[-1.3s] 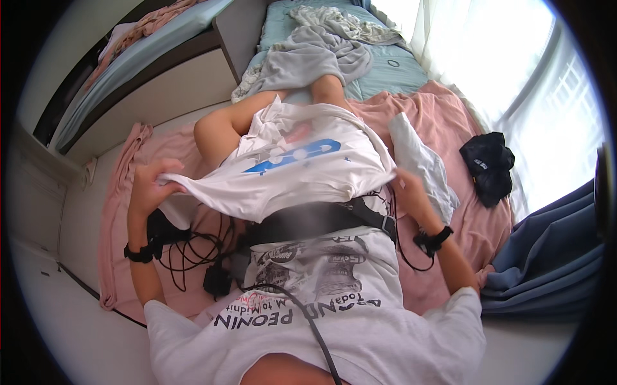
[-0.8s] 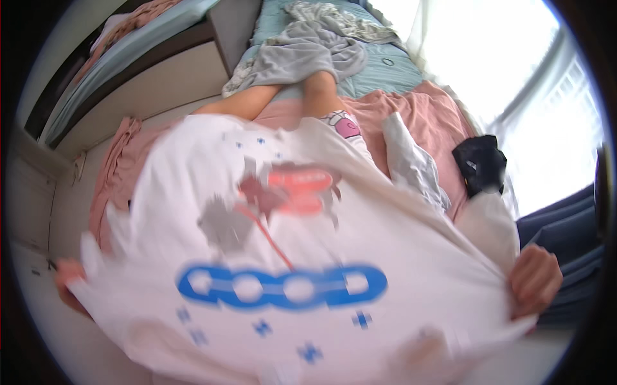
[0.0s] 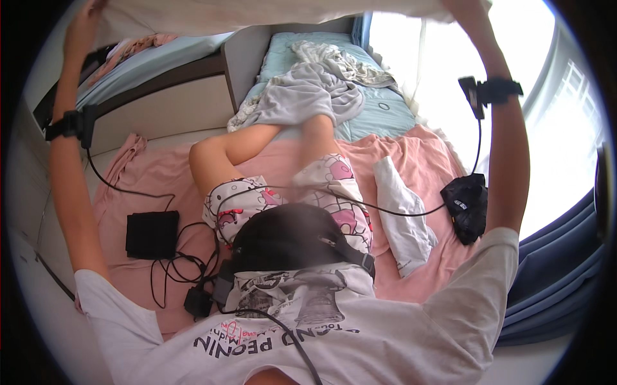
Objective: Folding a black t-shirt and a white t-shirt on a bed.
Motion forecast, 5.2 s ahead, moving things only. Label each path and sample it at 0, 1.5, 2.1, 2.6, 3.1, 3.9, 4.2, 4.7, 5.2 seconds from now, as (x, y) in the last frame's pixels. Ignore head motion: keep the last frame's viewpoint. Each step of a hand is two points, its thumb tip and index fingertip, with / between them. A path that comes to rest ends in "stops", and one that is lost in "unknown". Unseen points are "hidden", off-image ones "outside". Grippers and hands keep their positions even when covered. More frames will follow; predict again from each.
white printed t-shirt: (260, 12) (249, 58) (286, 171) (285, 209) (302, 225) (329, 214) (317, 213) (309, 209) (298, 213)
right hand: outside outside (404, 230)/(402, 223) (405, 265)/(405, 266) (389, 237)/(387, 239) (345, 284)/(330, 262) (370, 274)/(369, 247) (380, 274)/(378, 261) (381, 278)/(375, 264)

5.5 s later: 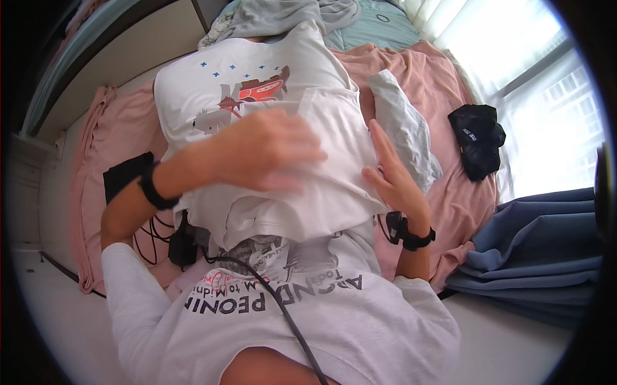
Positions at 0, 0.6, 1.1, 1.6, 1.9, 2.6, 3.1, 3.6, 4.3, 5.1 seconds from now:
white printed t-shirt: (270, 116) (289, 133) (289, 133) (272, 137) (255, 106) (262, 131) (254, 129) (244, 126) (245, 127) (240, 125)
left hand: (299, 176)/(322, 151) (272, 155)/(286, 144) (268, 160)/(279, 153) (297, 126)/(302, 110) (280, 168)/(296, 130) (198, 209)/(181, 180) (186, 212)/(178, 210) (175, 204)/(172, 213) (152, 191)/(143, 196) (132, 191)/(129, 182)
right hand: (366, 170)/(368, 131) (356, 206)/(353, 153) (371, 217)/(357, 171) (377, 180)/(363, 156) (340, 194)/(318, 162) (373, 309)/(323, 303) (251, 259)/(209, 247) (218, 224)/(206, 217) (209, 213)/(200, 205) (206, 215)/(201, 206)

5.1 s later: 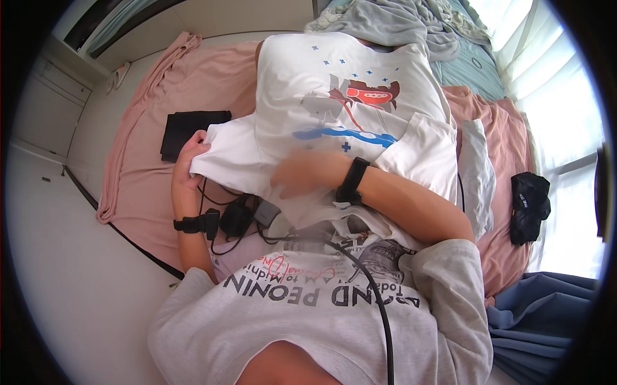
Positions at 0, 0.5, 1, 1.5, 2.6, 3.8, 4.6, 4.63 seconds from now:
white printed t-shirt: (347, 120) (355, 119) (353, 129) (357, 116) (336, 139) (327, 140) stops
left hand: (208, 141)/(206, 131) (250, 155)/(239, 105) (287, 182)/(296, 144) (305, 183)/(318, 162) (253, 178)/(257, 143) (243, 193)/(254, 165) (248, 205)/(273, 182) (247, 205)/(273, 184)
right hand: (283, 194)/(278, 183) (290, 144)/(282, 142) (265, 107)/(265, 98) (267, 119)/(266, 115) (261, 75)/(252, 68) (267, 108)/(251, 82) (307, 110)/(281, 88) (308, 110)/(282, 87)

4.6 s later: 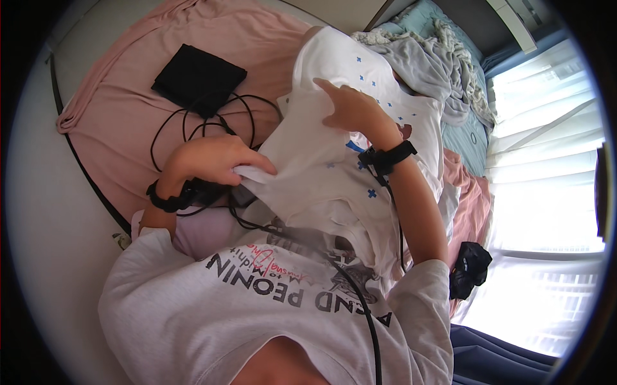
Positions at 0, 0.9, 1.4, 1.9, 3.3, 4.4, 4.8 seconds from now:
white printed t-shirt: (337, 149) (353, 153) (368, 165) (374, 171) (386, 171) (403, 167) (373, 255)
left hand: (236, 179)/(272, 168) (234, 179)/(260, 172) (236, 168)/(245, 167) (296, 178)/(309, 145) (271, 199)/(295, 174) (248, 133)/(258, 126) (115, 233)/(136, 253)
right hand: (333, 113)/(320, 79) (320, 112)/(306, 85) (392, 285)/(407, 249) (401, 278)/(408, 252) (401, 275)/(407, 253) (440, 264)/(448, 257) (428, 381)/(431, 371)

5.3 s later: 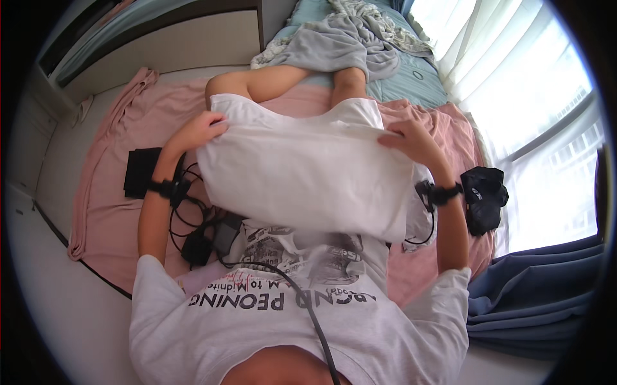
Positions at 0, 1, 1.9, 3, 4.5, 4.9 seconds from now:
white printed t-shirt: (304, 173) (307, 141) (349, 150) (316, 185) stops
left hand: (223, 130)/(219, 131) (225, 89)/(215, 87) (80, 116)/(65, 121) (220, 100)/(224, 94) (231, 99)/(232, 95) (253, 101)/(254, 99)
right hand: (382, 138)/(394, 141) (372, 99)/(376, 94) (556, 185)/(569, 176) (413, 130)/(416, 125) (403, 127)/(403, 124) (391, 121)/(391, 115)

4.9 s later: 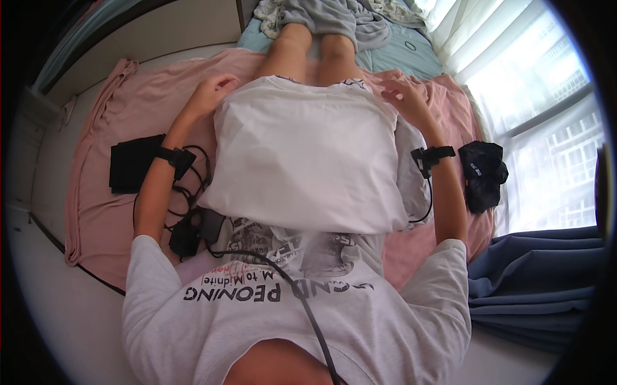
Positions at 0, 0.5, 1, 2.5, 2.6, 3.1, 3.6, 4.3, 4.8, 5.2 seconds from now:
white printed t-shirt: (307, 159) (307, 160) (305, 160) (299, 164) (301, 163) (299, 164) (303, 160) (314, 144) (316, 139) (325, 140)
left hand: (232, 80)/(233, 78) (267, 72)/(267, 73) (268, 85)/(266, 85) (187, 172)/(199, 165) (190, 174)/(201, 167) (193, 190)/(197, 167) (253, 169)/(267, 125) (387, 219)/(389, 214) (401, 221)/(400, 219) (438, 219)/(437, 217)
right hand: (383, 92)/(382, 85) (350, 85)/(350, 87) (344, 91)/(347, 88) (406, 201)/(408, 167) (406, 207)/(406, 170) (404, 217)/(402, 173) (392, 168)/(384, 166) (399, 119)/(386, 118) (393, 119)/(393, 95) (413, 106)/(410, 89)

